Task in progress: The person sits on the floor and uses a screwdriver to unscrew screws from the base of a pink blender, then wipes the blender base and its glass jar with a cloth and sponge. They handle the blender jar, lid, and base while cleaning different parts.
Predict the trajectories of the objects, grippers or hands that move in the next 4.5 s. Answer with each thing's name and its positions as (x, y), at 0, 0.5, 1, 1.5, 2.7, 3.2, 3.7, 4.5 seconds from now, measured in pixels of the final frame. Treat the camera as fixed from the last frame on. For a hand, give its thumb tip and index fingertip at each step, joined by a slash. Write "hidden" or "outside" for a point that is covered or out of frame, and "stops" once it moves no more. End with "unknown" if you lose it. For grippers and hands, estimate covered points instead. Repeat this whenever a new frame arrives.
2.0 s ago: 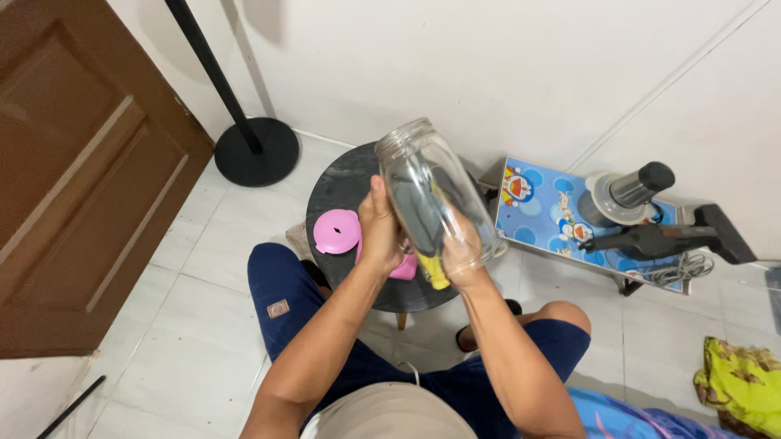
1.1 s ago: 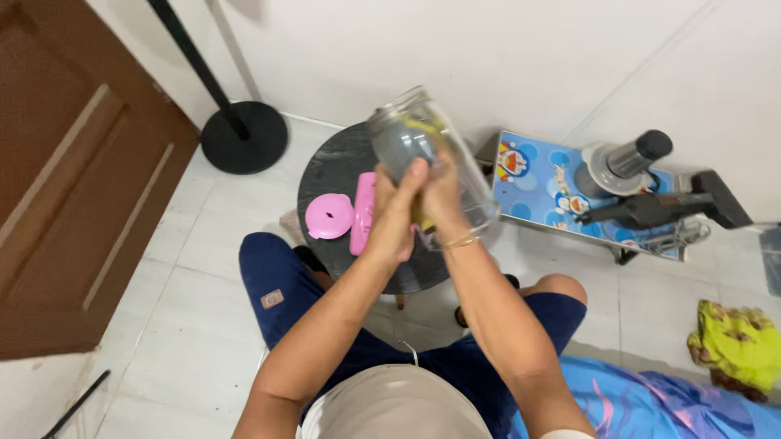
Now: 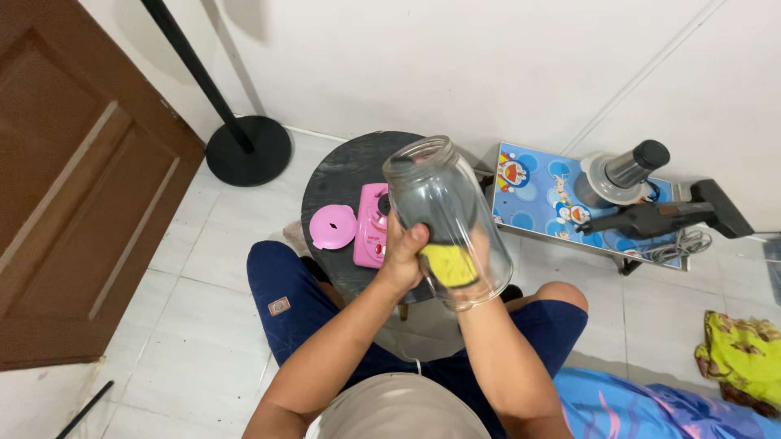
clear glass blender jar: (448, 219) (429, 192) (449, 211) (407, 196) (443, 196) (422, 192) (422, 195) (433, 179)
yellow and gray cloth: (439, 228) (435, 230) (424, 193) (416, 212) (433, 196) (408, 206) (417, 192) (427, 187)
left hand: (419, 227)/(430, 184) (393, 187)/(422, 176) (416, 199)/(420, 168) (372, 178)/(407, 172) (384, 159)/(422, 150) (369, 153)/(408, 161) (372, 145)/(395, 144) (378, 158)/(416, 147)
right hand: (460, 203)/(434, 180) (455, 201)/(429, 186) (419, 209)/(408, 185) (392, 227)/(384, 190) (443, 172)/(420, 164) (412, 229)/(406, 204) (391, 197)/(381, 168) (428, 194)/(423, 168)

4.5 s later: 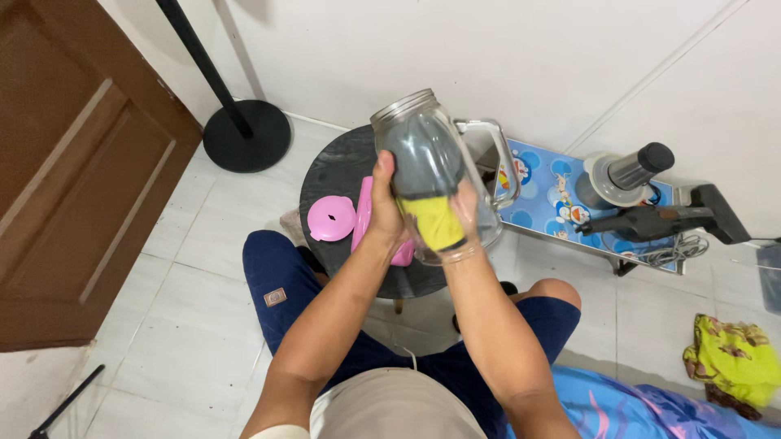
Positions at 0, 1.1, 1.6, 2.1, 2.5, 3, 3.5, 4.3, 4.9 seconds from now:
clear glass blender jar: (436, 174) (413, 168) (423, 174) (430, 192) (416, 189) (427, 193) (424, 193) (451, 179) (427, 201)
yellow and gray cloth: (430, 183) (407, 184) (435, 204) (413, 198) (400, 190) (425, 179) (419, 195) (480, 230) (455, 249)
left hand: (381, 151)/(420, 142) (374, 137)/(399, 139) (368, 156)/(416, 146) (379, 165)/(417, 161) (369, 157)/(409, 164) (391, 168)/(399, 155) (372, 174)/(414, 164) (344, 154)/(341, 107) (426, 193)/(383, 166)
right hand: (430, 190)/(426, 163) (396, 208)/(392, 174) (448, 184)/(425, 163) (429, 182)/(413, 168) (400, 190)/(396, 160) (397, 204)/(397, 168) (412, 187)/(408, 165) (513, 183)/(467, 169) (456, 204)/(434, 202)

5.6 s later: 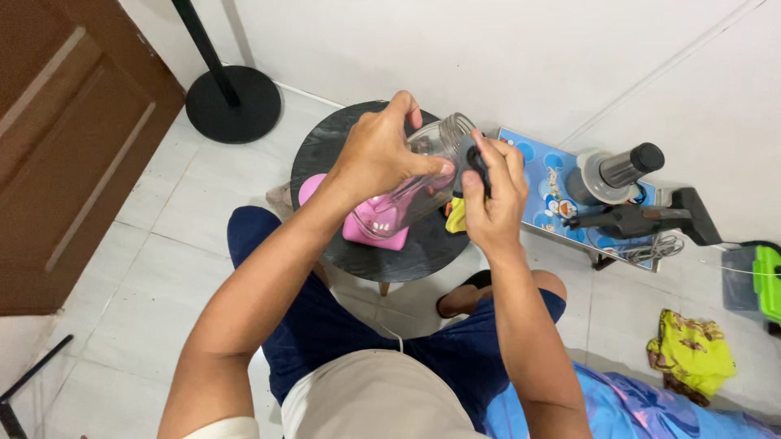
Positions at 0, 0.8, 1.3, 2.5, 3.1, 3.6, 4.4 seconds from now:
yellow and gray cloth: (464, 195) (459, 200) (463, 222) (465, 216) (462, 221) (467, 206) (470, 214)
left hand: (447, 169)/(408, 128) (443, 190)/(427, 184) (449, 195)/(435, 187) (348, 139)/(375, 143) (367, 172)/(350, 126) (405, 238)/(379, 178) (401, 207)/(376, 139)
right hand: (465, 173)/(473, 139) (473, 155)/(479, 171) (485, 167)/(483, 177) (494, 194)/(496, 171) (495, 166)/(476, 176) (494, 137)/(469, 165) (494, 148)/(470, 174)

